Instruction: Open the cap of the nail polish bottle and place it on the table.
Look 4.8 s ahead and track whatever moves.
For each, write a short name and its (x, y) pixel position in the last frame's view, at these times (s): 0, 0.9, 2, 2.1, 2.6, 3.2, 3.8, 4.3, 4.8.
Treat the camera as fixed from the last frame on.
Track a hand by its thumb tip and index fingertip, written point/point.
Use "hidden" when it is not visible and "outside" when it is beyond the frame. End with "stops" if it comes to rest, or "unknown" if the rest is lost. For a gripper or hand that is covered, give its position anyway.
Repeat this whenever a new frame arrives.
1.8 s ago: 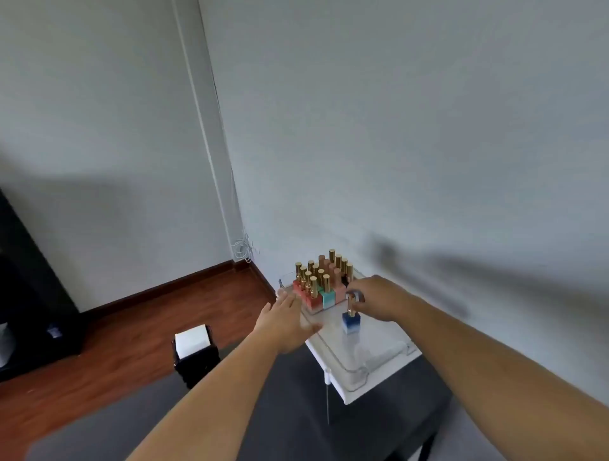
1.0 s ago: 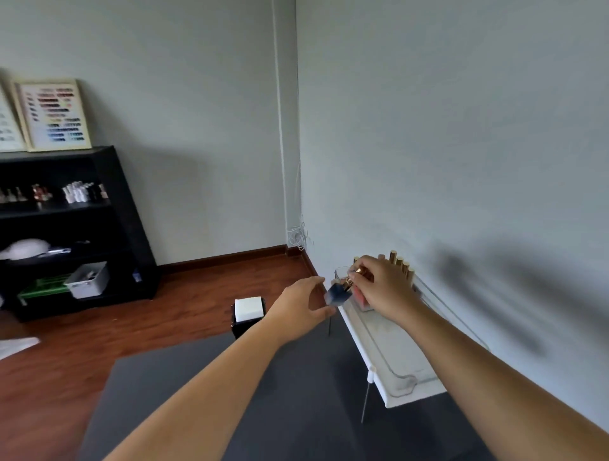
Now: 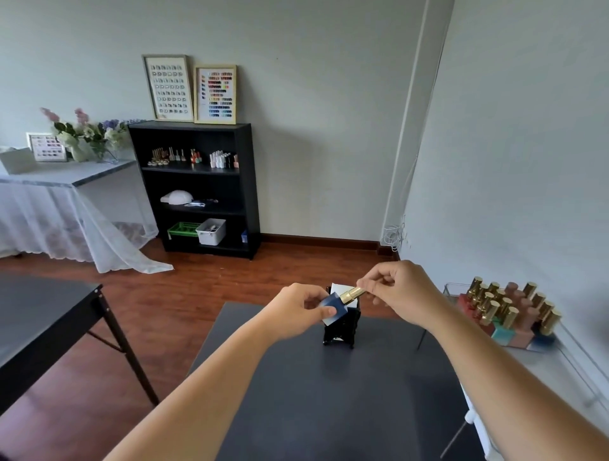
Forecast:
blue nail polish bottle: (332, 308) (344, 308) (349, 305) (349, 304) (349, 298) (349, 300) (353, 297) (345, 297) (313, 333)
gold nail polish cap with brush: (354, 294) (369, 292) (378, 264) (377, 261) (372, 258) (376, 255) (374, 255) (384, 253) (365, 325)
left hand: (334, 307)/(335, 310) (344, 308)/(346, 307) (348, 307)/(354, 304) (348, 306)/(353, 304) (348, 300)/(353, 295) (348, 300)/(353, 295) (351, 297)/(358, 292) (345, 299)/(350, 295) (317, 337)/(315, 334)
right hand: (356, 280)/(357, 284) (365, 295)/(357, 276) (372, 255)/(375, 265) (371, 252)/(374, 261) (365, 251)/(367, 258) (369, 247)/(373, 255) (369, 249)/(370, 255) (381, 245)/(380, 251) (366, 329)/(361, 326)

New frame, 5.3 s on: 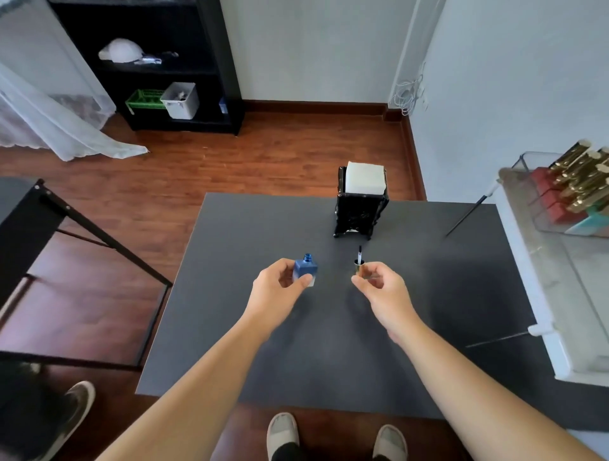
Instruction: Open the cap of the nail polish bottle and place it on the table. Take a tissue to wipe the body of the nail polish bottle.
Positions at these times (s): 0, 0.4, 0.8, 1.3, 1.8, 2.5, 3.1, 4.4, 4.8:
blue nail polish bottle: (305, 271) (298, 283) (308, 270) (323, 206) (316, 192) (321, 200) (343, 200) (372, 203) (374, 200)
gold nail polish cap with brush: (360, 270) (354, 283) stops
white tissue: hidden hidden hidden hidden (358, 180) (364, 178) (401, 169) (412, 197) (409, 185)
left hand: (309, 276)/(308, 272) (300, 288)/(301, 283) (311, 275)/(312, 269) (328, 210)/(327, 204) (318, 197)/(318, 191) (325, 205)/(326, 200) (346, 204)/(351, 199) (383, 216)/(385, 197) (380, 204)/(392, 199)
right hand: (353, 274)/(354, 272) (347, 290)/(348, 284) (356, 286)/(361, 268) (387, 189)/(380, 179) (366, 178)/(361, 173) (379, 177)/(374, 182) (417, 166)/(413, 170) (392, 189)/(400, 182) (391, 178)/(398, 185)

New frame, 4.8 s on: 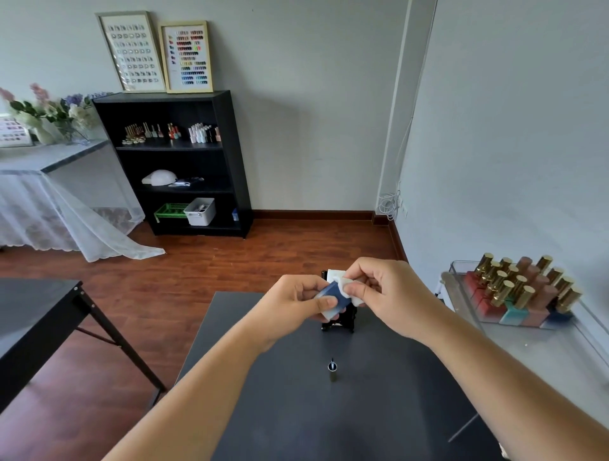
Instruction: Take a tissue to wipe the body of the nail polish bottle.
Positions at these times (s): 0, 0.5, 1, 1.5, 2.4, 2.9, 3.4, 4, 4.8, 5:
blue nail polish bottle: (332, 298) (329, 291) (342, 281) (342, 289) (350, 276) (352, 274) (356, 268) (358, 266) (360, 268) (360, 270)
white tissue: (349, 289) (350, 285) (361, 273) (358, 277) (368, 265) (373, 264) (377, 266) (381, 262) (384, 257) (385, 259)
left hand: (335, 301)/(344, 297) (336, 296)/(338, 286) (359, 307)/(344, 264) (343, 273)/(354, 295) (350, 263)/(359, 275) (358, 285)/(350, 259) (363, 276)/(362, 261) (373, 289)/(354, 253) (380, 289)/(361, 257) (368, 278)/(365, 271)
right hand: (339, 284)/(341, 289) (346, 281)/(340, 281) (358, 265)/(354, 274) (355, 270)/(349, 277) (366, 259)/(359, 266) (368, 255)/(362, 263) (370, 254)/(365, 262) (372, 247)/(373, 264) (374, 247)/(373, 262) (377, 250)/(372, 263)

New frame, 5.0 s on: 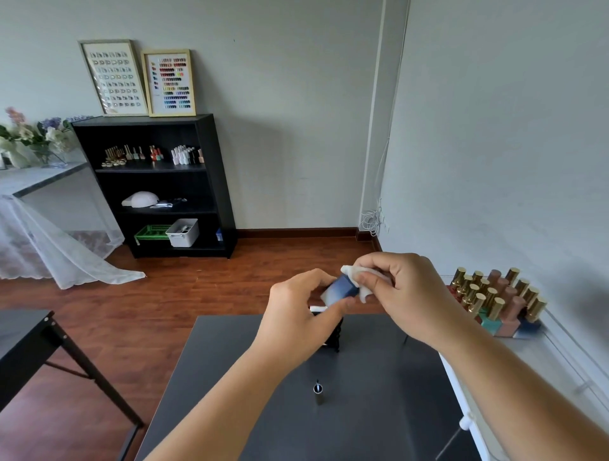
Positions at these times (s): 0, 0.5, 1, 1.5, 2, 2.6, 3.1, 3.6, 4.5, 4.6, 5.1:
blue nail polish bottle: (339, 290) (337, 282) (334, 277) (335, 281) (336, 278) (336, 288) (330, 279) (333, 279) (340, 282) (341, 284) (340, 276)
white tissue: (362, 278) (347, 261) (356, 250) (356, 258) (354, 252) (356, 279) (351, 277) (356, 275) (361, 270) (363, 270) (358, 266)
left hand: (347, 297)/(343, 290) (340, 281)/(346, 275) (336, 277)/(342, 270) (337, 278)/(343, 274) (339, 275)/(344, 272) (342, 296)/(342, 281) (335, 286)/(337, 268) (347, 284)/(342, 261) (345, 296)/(339, 267) (346, 294)/(344, 273) (344, 276)/(349, 269)
right hand: (354, 269)/(350, 283) (353, 263)/(349, 266) (363, 244)/(357, 249) (360, 256)/(354, 251) (358, 260)/(354, 254) (350, 282)/(346, 278) (347, 277)/(343, 271) (352, 278)/(349, 271) (353, 275)/(350, 268) (357, 276)/(352, 270) (358, 268)/(346, 258)

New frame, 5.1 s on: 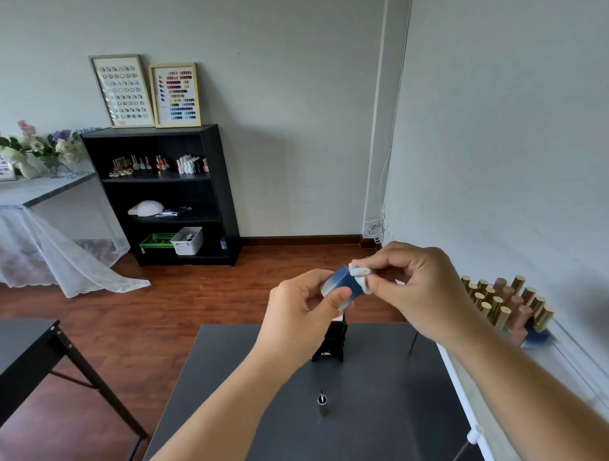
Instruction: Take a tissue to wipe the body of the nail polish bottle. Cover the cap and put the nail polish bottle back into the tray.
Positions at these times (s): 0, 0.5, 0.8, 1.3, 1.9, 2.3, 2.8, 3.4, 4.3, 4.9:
blue nail polish bottle: (343, 286) (341, 285) (331, 281) (317, 302) (290, 369) (276, 381) (270, 386) (284, 362) (320, 338) (329, 338)
gold nail polish cap with brush: (323, 405) (323, 405) (323, 405) (323, 405) (323, 405) (323, 405) (323, 405) (331, 356) (380, 321) (369, 324)
white tissue: (361, 277) (367, 261) (355, 278) (354, 301) (341, 419) (343, 430) stops
left hand: (347, 286)/(352, 279) (343, 286)/(350, 274) (336, 283)/(344, 273) (319, 307)/(326, 292) (291, 375)/(296, 364) (277, 386)/(280, 374) (270, 392)/(274, 378) (285, 364)/(290, 355) (324, 345)/(329, 329) (334, 347)/(341, 331)
right hand: (361, 278)/(349, 268) (366, 259)/(363, 253) (355, 273)/(342, 273) (362, 300)/(354, 293) (356, 424)/(348, 420) (368, 415)/(349, 401) (319, 420)/(314, 401) (335, 361)/(322, 355) (375, 325)/(370, 317) (371, 333)/(359, 322)

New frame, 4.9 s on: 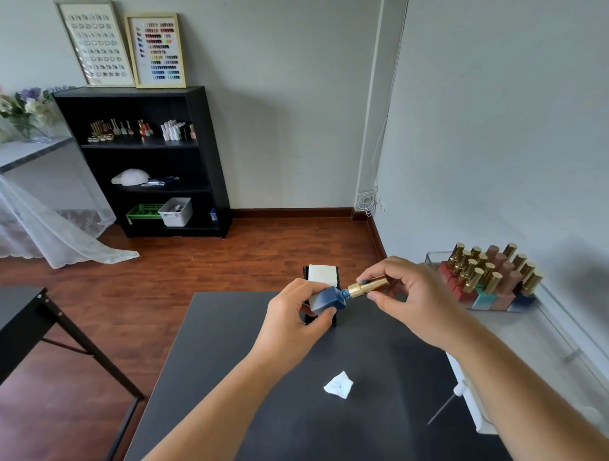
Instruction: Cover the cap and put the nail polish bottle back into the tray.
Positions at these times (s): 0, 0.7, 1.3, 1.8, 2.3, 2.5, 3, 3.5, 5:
blue nail polish bottle: (326, 300) (327, 301) (331, 302) (329, 301) (331, 304) (331, 303) (331, 303) (334, 298) (528, 341)
gold nail polish cap with brush: (367, 286) (362, 288) (362, 290) (361, 288) (360, 292) (360, 293) (360, 291) (360, 286) (538, 321)
left hand: (331, 309)/(338, 293) (331, 310)/(339, 292) (334, 311)/(341, 294) (334, 308)/(343, 291) (335, 311)/(337, 290) (334, 311)/(336, 290) (334, 311)/(337, 289) (338, 306)/(341, 287) (491, 347)/(460, 293)
right hand: (368, 295)/(357, 284) (366, 286)/(361, 271) (373, 280)/(371, 288) (369, 292)/(364, 275) (371, 283)/(370, 285) (367, 296)/(363, 286) (366, 290)/(359, 283) (365, 281)/(360, 277) (528, 316)/(537, 292)

